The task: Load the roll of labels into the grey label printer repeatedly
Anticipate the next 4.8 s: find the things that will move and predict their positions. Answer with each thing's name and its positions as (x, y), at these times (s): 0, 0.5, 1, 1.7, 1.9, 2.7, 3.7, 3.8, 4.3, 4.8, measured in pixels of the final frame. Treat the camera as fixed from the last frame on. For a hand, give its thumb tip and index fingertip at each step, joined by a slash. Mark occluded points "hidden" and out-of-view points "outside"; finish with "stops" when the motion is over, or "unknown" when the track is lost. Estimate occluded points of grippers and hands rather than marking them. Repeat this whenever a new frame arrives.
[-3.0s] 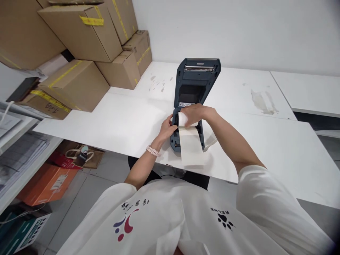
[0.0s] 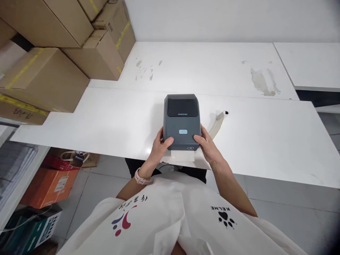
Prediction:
grey label printer: (182, 123) (181, 123) (182, 123) (182, 124) (182, 124) (182, 103) (182, 101) stops
wide white label roll: hidden hidden hidden hidden hidden (180, 117) (222, 95) (218, 97) (215, 100) (215, 100)
narrow label roll with black core: (223, 115) (223, 115) (223, 115) (223, 115) (223, 115) (223, 115) (223, 115) (223, 115) (224, 116) (181, 115)
left hand: (172, 135)/(167, 125) (172, 151)/(170, 160) (172, 155)/(170, 163) (165, 140)/(162, 125) (165, 142)/(160, 127) (168, 122)/(164, 110) (166, 123)/(166, 113) stops
right hand: (192, 134)/(196, 119) (194, 133)/(196, 120) (189, 140)/(186, 130) (204, 141)/(204, 124) (205, 139)/(202, 127) (196, 84)/(214, 52) (218, 105)/(218, 84) (214, 105)/(215, 87) (222, 122)/(222, 110) (181, 120)/(173, 112)

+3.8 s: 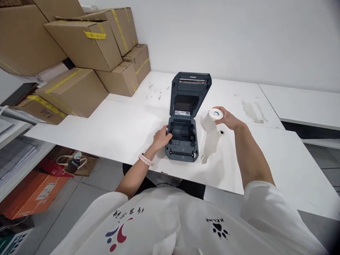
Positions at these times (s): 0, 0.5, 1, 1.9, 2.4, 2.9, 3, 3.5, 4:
grey label printer: (184, 118) (184, 118) (185, 117) (184, 118) (184, 117) (184, 135) stops
narrow label roll with black core: (220, 133) (220, 134) (183, 129) (181, 137) stops
left hand: (169, 135)/(170, 127) (169, 135)/(170, 127) (170, 135)/(170, 126) (176, 133)/(172, 126) (182, 156)/(166, 141) (157, 138)/(157, 131) (167, 137)/(161, 129) (178, 143)/(173, 134) (183, 162)/(180, 173)
right hand: (212, 124)/(213, 110) (219, 140)/(218, 130) (183, 133)/(176, 126) (180, 160)/(174, 149) (218, 105)/(220, 92) (204, 135)/(194, 122) (191, 145)/(198, 128) (192, 147)/(197, 135) (192, 147)/(196, 137)

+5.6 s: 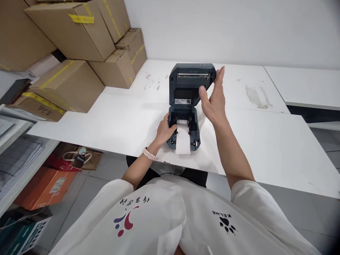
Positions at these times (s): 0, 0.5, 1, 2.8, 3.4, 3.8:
wide white label roll: (213, 107) (213, 107) (213, 107) (181, 122) stops
narrow label roll with black core: (182, 124) (181, 123) (231, 119) (222, 122) stops
right hand: (202, 89)/(219, 64) (183, 124)/(180, 124) (227, 125)/(228, 119) (179, 133)/(174, 123) (175, 148)/(172, 136) (198, 110)/(198, 98)

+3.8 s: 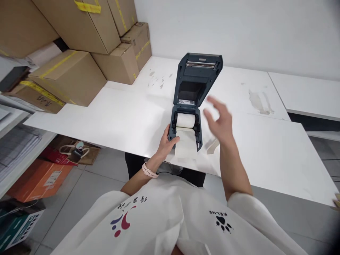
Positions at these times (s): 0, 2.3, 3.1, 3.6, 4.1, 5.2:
grey label printer: (188, 107) (187, 126) (188, 126) (188, 126) (189, 109) (187, 107)
wide white label roll: (185, 121) (185, 121) (185, 121) (185, 121) (185, 121) (220, 104)
left hand: (180, 136)/(170, 123) (185, 153)/(176, 165) (176, 141)/(170, 124) (170, 139)/(169, 127) (175, 122)/(170, 112) (172, 125)/(174, 121)
right hand: (204, 111)/(205, 99) (196, 137)/(205, 124) (203, 144)/(207, 129) (208, 144)/(206, 132) (206, 87)/(227, 64) (216, 113)/(218, 98)

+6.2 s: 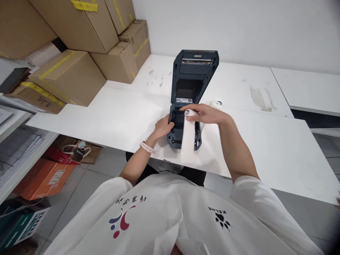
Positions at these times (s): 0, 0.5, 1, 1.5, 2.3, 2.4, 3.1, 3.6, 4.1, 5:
grey label printer: (186, 103) (186, 103) (186, 103) (186, 103) (186, 103) (186, 104) (186, 124) stops
narrow label roll with black core: (189, 115) (183, 122) (184, 125) (183, 124) (184, 124) (184, 124) hidden hidden hidden hidden
left hand: (171, 123)/(173, 117) (172, 124)/(175, 118) (179, 121)/(178, 114) (178, 122)/(178, 115) (180, 121)/(174, 114) (182, 128)/(171, 116) (161, 129)/(161, 123) (180, 131)/(175, 121) (182, 150)/(177, 164) (170, 131)/(170, 122)
right hand: (187, 119)/(181, 112) (181, 131)/(176, 126) (174, 153)/(174, 135) (179, 145)/(173, 136) (183, 150)/(182, 136) (203, 124)/(206, 107) (197, 132)/(195, 124) (196, 137)/(198, 125) (196, 136)/(198, 126) (191, 144)/(198, 128)

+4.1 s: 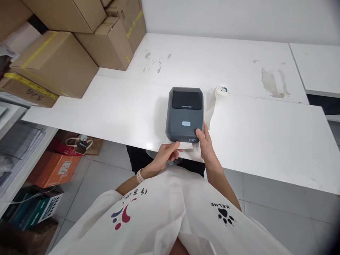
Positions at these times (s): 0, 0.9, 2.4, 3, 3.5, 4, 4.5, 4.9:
grey label printer: (185, 115) (185, 115) (186, 93) stops
wide white label roll: (221, 93) (221, 93) (221, 93) (221, 93) (221, 91) (181, 108) stops
narrow label roll with black core: hidden hidden (222, 112) (230, 114) stops
left hand: (181, 143)/(176, 158) (166, 125)/(167, 114) (170, 115)/(169, 97) (169, 116)/(170, 98) (171, 115)/(168, 96) (170, 116)/(170, 98) stops
right hand: (196, 129)/(199, 117) (190, 137)/(198, 120) (218, 120)/(209, 112) (233, 108)/(235, 92) (218, 93)/(212, 82) (178, 118)/(176, 107) (176, 142)/(173, 130) (173, 143)/(172, 131)

